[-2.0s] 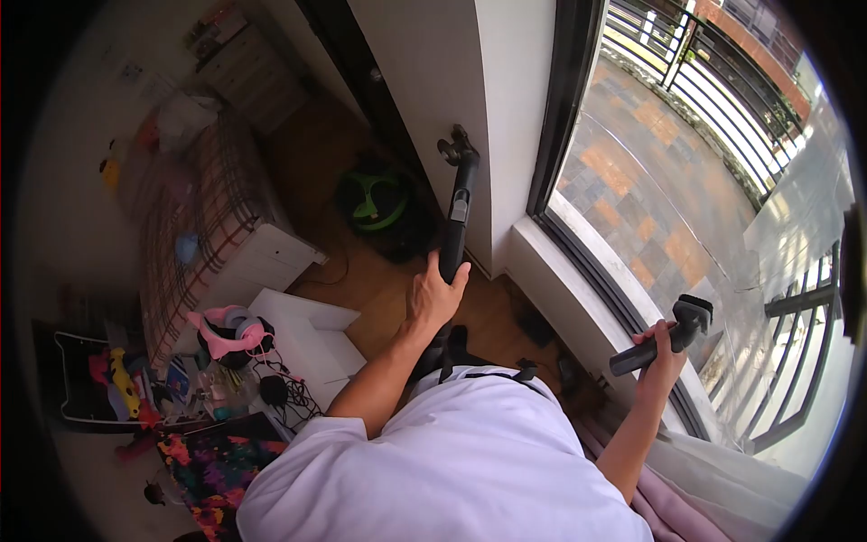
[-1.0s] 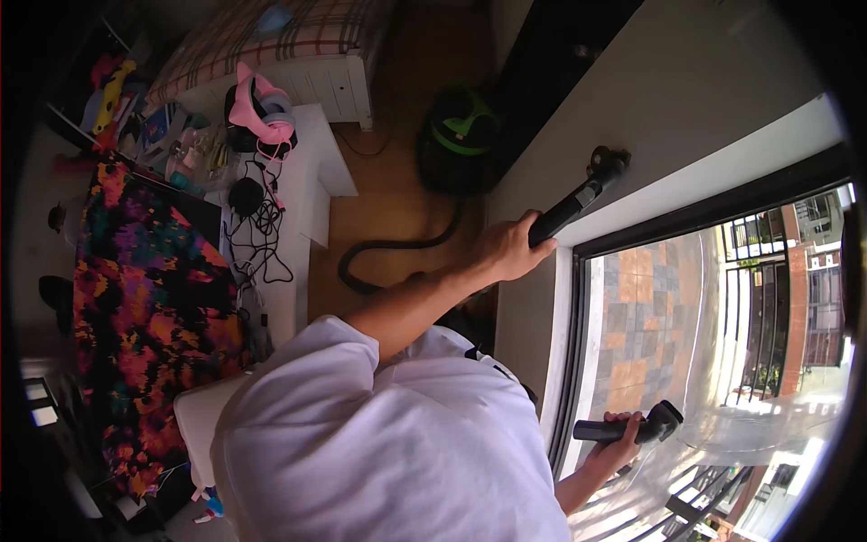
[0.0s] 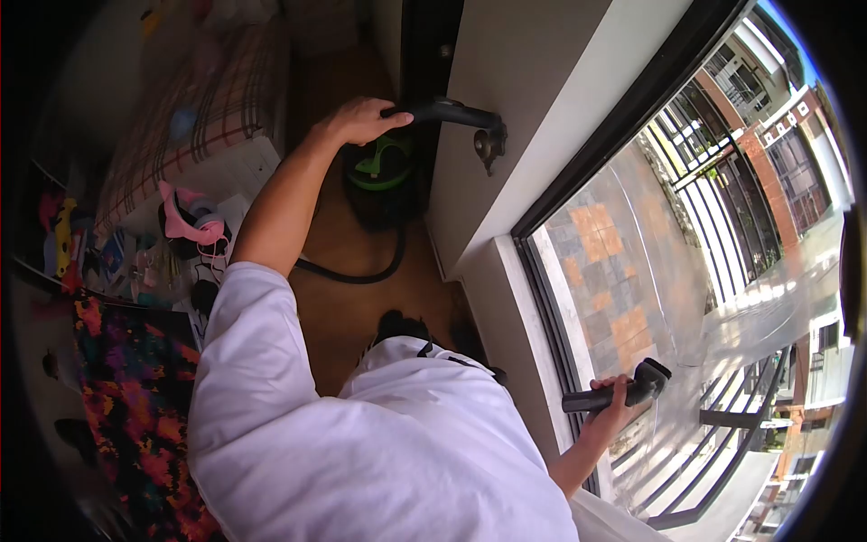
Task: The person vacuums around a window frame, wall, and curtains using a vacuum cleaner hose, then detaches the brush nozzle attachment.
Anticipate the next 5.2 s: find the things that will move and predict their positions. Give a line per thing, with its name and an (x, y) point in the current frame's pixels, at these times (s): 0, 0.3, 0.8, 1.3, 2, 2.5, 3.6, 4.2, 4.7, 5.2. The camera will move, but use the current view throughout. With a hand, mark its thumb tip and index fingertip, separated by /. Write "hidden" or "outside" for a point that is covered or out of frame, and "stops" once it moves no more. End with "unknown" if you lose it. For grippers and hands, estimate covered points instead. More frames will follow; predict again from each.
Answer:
black vacuum hose handle: (440, 110) (447, 125) (493, 248) (435, 93) (457, 75) (447, 87) (447, 83) (451, 87) (448, 85) (449, 108)
black brush nozzle attachment: (629, 389) (627, 380) (587, 306) (605, 381) (495, 221) (474, 146) (466, 128) (460, 137) (462, 133) (462, 156)
left hand: (412, 118)/(392, 117) (411, 141)/(397, 142) (453, 265)/(450, 231) (404, 91)/(387, 88) (428, 69)/(428, 58) (418, 75)/(424, 69) (423, 73)/(427, 71) (422, 74)/(428, 73) (420, 75)/(429, 68) (417, 98)/(434, 88)
right hand: (624, 376)/(625, 376) (616, 374)/(617, 354) (559, 305)/(581, 266) (597, 365)/(609, 358) (471, 227)/(490, 212) (455, 159)/(469, 146) (474, 141)/(481, 127) (466, 150)/(477, 140) (455, 143)/(468, 130) (439, 156)/(470, 135)

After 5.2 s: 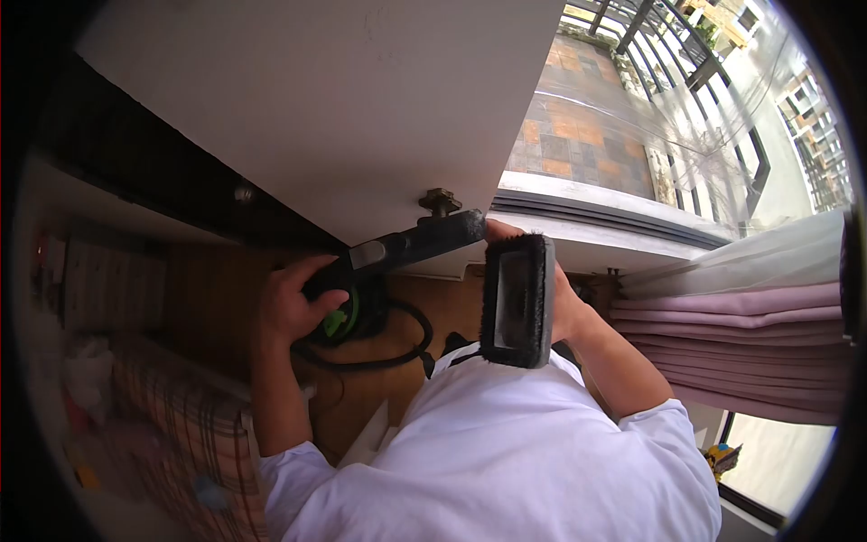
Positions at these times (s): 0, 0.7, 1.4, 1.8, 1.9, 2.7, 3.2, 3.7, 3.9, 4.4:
black vacuum hose handle: (379, 253) (490, 262) (642, 282) (651, 283) (646, 275) (631, 266) (629, 276) (628, 262) (642, 279) (626, 253)
black brush nozzle attachment: (518, 299) (660, 307) (674, 253) (678, 262) (671, 266) (651, 263) (649, 261) (655, 260) (654, 254) (655, 253)
left hand: (351, 297)/(332, 258) (463, 308)/(431, 260) (634, 312)/(613, 271) (642, 308)/(625, 269) (639, 306)/(624, 268) (628, 300)/(607, 276) (621, 301)/(601, 279) (621, 291)/(600, 270) (634, 306)/(617, 283) (622, 286)/(601, 264)
right hand: (499, 324)/(486, 271) (643, 315)/(638, 283) (669, 276)/(662, 226) (674, 273)/(669, 245) (672, 274)/(665, 251) (659, 268)/(649, 251) (656, 267)/(646, 249) (656, 270)/(647, 248) (655, 265)/(647, 243) (658, 256)/(651, 237)

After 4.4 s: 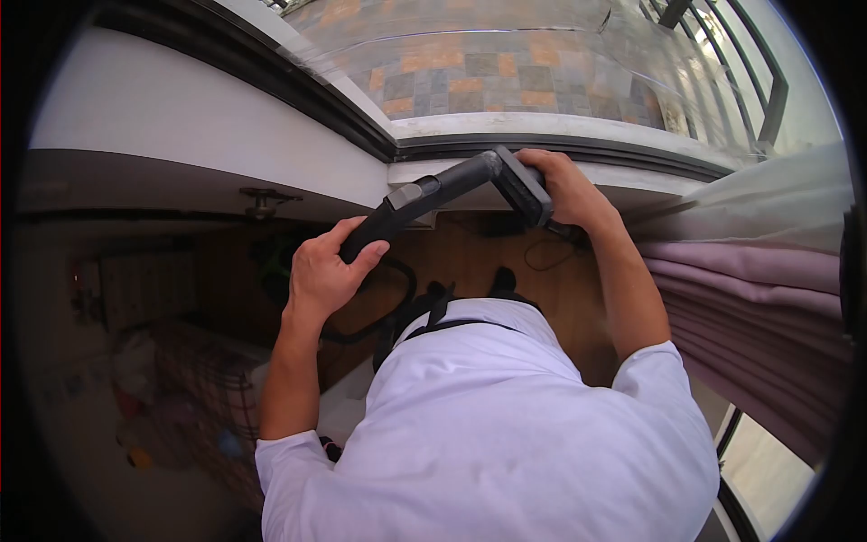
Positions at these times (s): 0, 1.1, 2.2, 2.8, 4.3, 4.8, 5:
black vacuum hose handle: (410, 201) (446, 227) (447, 210) (425, 204) (447, 192) (441, 218) (456, 192)
black brush nozzle attachment: (523, 188) (542, 176) (544, 186) (551, 181) (625, 129) (532, 123) (556, 121)
left hand: (388, 246)/(369, 222) (413, 262)/(392, 233) (418, 250)/(400, 223) (404, 248)/(383, 222) (403, 221)/(423, 237) (368, 232)/(417, 279) (417, 226)/(429, 240)
right hand: (532, 192)/(509, 167) (525, 195)/(518, 166) (526, 204)/(525, 182) (544, 191)/(548, 168) (655, 130)/(611, 102) (603, 121)/(492, 96) (574, 107)/(538, 112)

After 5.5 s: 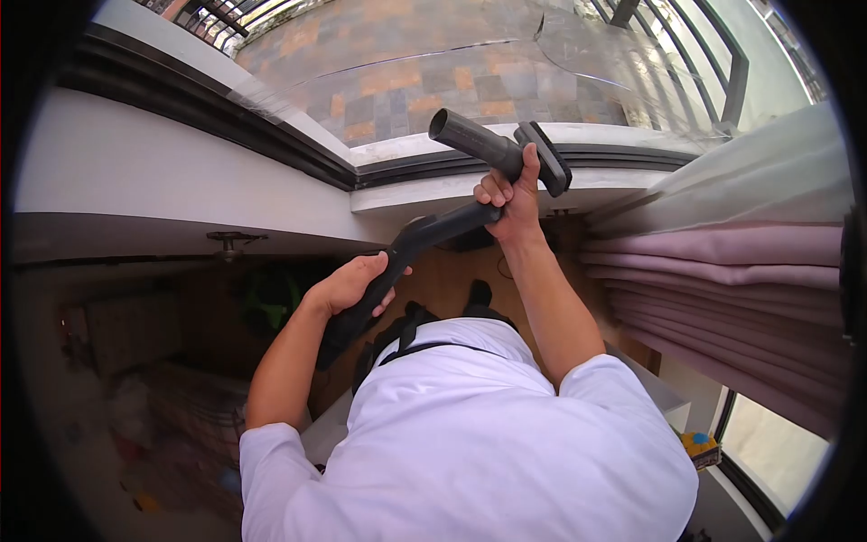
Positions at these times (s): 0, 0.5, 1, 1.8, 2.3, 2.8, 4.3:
black vacuum hose handle: (417, 236) (340, 264) (347, 241) (402, 280) (339, 248) (354, 221) (367, 301)
black brush nozzle attachment: (511, 153) (509, 149) (513, 163) (492, 204) (508, 249) (574, 303) (492, 316)
left hand: (391, 253)/(404, 273) (298, 288)/(359, 300) (321, 304)/(335, 295) (361, 316)/(347, 281) (346, 268)/(326, 262) (363, 239)/(348, 240) (338, 314)/(350, 289)
right hand: (531, 144)/(497, 162) (554, 139)/(485, 122) (490, 172)/(486, 148) (488, 218)/(473, 198) (521, 256)/(514, 242) (565, 314)/(565, 305) (503, 303)/(502, 302)

